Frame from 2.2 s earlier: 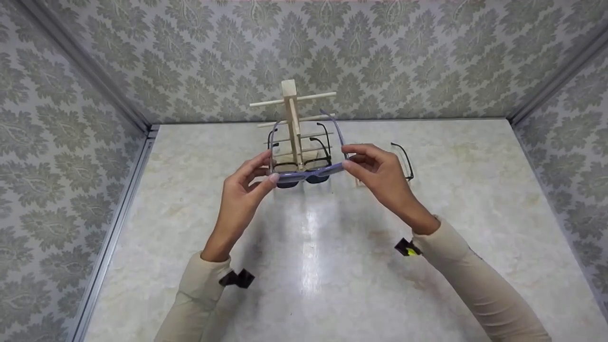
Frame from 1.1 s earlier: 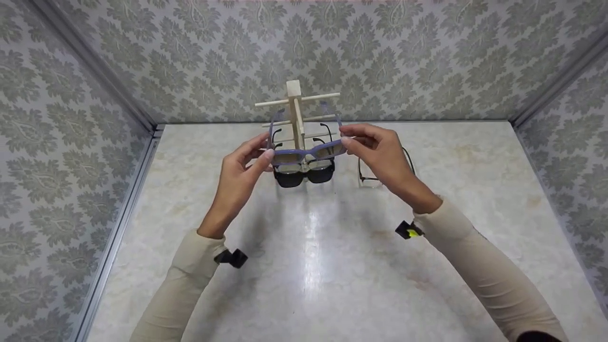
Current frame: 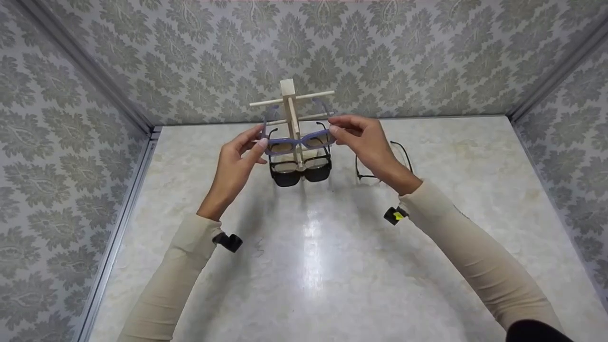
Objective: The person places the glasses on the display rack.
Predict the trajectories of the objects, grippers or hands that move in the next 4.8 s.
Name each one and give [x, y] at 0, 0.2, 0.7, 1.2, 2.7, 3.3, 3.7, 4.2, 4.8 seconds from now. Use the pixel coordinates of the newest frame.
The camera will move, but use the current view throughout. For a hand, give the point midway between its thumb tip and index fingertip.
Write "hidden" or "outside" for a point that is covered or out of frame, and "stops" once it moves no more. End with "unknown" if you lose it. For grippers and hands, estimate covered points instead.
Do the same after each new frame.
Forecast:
left hand: [261, 131] [261, 131] [262, 133] [257, 136] [296, 183] [319, 187] [332, 187] [345, 185] [353, 177]
right hand: [324, 124] [323, 125] [322, 128] [324, 128] [383, 164] [402, 174] [410, 175] [411, 174] [406, 172]

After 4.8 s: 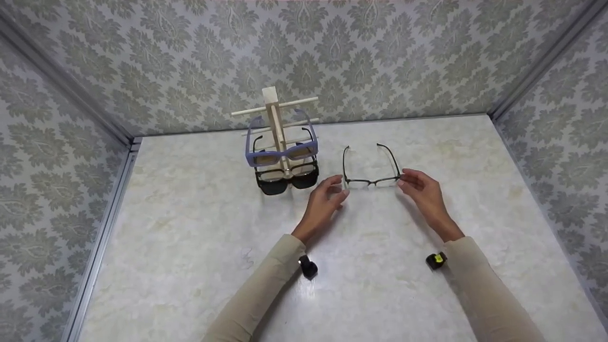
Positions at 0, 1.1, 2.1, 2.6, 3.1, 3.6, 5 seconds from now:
left hand: [341, 182] [346, 175] [343, 172] [345, 172] [345, 170] [343, 167] [334, 154]
right hand: [394, 174] [390, 170] [390, 173] [395, 175] [397, 175] [398, 170] [399, 156]

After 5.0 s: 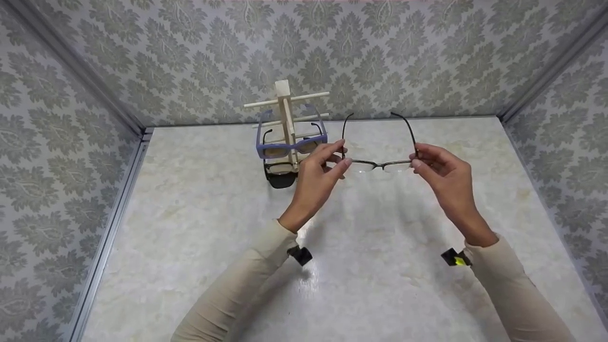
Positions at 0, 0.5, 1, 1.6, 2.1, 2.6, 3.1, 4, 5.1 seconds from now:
thin black half-rim eyeglasses: [379, 164] [377, 158] [370, 149] [356, 141] [337, 137] [315, 131] [296, 128] [290, 125] [291, 125]
left hand: [343, 149] [338, 141] [329, 133] [314, 125] [292, 122] [268, 118] [248, 116] stops
right hand: [408, 153] [407, 146] [403, 136] [390, 127] [371, 121] [350, 114] [330, 109] [321, 105] [320, 108]

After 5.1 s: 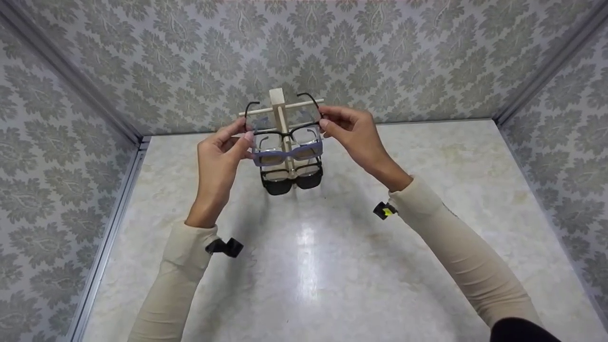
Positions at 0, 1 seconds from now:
left hand: [243, 125] [238, 152]
right hand: [315, 116] [347, 133]

